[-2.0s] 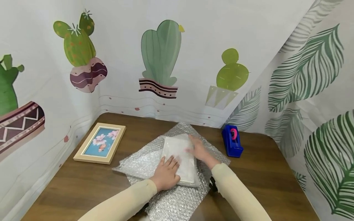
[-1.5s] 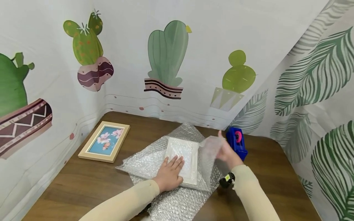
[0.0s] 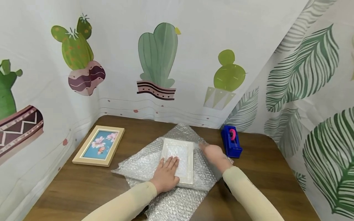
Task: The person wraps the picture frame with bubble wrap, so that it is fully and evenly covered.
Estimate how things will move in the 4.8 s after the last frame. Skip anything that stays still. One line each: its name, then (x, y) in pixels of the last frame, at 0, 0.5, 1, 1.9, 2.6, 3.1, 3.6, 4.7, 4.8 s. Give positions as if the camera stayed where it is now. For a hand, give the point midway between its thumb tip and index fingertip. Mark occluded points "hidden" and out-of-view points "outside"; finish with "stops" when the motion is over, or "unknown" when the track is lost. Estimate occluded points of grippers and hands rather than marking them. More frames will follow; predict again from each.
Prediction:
bubble wrap sheet: (175, 165) (175, 164) (175, 165) (170, 164) (168, 165) stops
left hand: (178, 168) (177, 168) (177, 168) (178, 169) (178, 170) (178, 171) (179, 170) (168, 179) (167, 179)

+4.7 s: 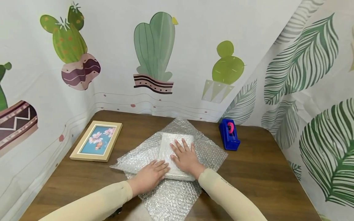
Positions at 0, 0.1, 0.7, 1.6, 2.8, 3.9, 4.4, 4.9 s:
bubble wrap sheet: (166, 158) (166, 158) (165, 158) (166, 156) (176, 156) stops
left hand: (167, 173) (166, 173) (145, 178) (153, 164) (170, 165) (176, 166) (162, 136) (166, 139)

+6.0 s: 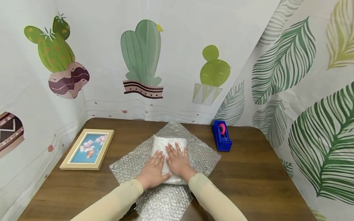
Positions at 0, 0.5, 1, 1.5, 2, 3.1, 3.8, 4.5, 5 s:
strip of clear tape: hidden hidden hidden (225, 137) (225, 137) (230, 125) (231, 156) (228, 159) (226, 156)
right hand: (167, 152) (180, 147) unknown

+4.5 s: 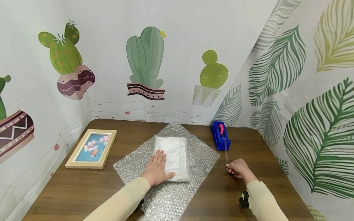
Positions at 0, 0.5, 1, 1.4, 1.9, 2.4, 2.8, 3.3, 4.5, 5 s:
strip of clear tape: (227, 157) (225, 155) (225, 152) (224, 150) (225, 148) (225, 147) (224, 148) (228, 142) (177, 149) (162, 158)

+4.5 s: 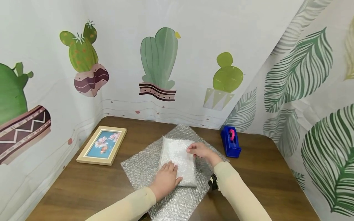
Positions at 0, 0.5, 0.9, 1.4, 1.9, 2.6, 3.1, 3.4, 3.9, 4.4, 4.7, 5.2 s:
strip of clear tape: (185, 152) (170, 160) (170, 158) (172, 156) (178, 156) (180, 154) stops
right hand: (187, 152) (172, 159) (170, 158) (177, 156) (184, 155) (186, 152) (188, 152) (188, 156) (185, 157) (188, 153) (188, 153) (189, 150)

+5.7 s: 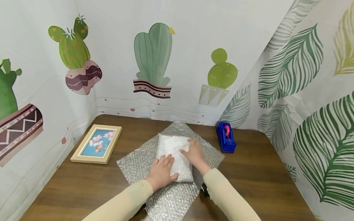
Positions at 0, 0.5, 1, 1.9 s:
left hand: (176, 167) (169, 162) (160, 163) (161, 164)
right hand: (185, 147) (180, 160) (187, 164) (188, 163)

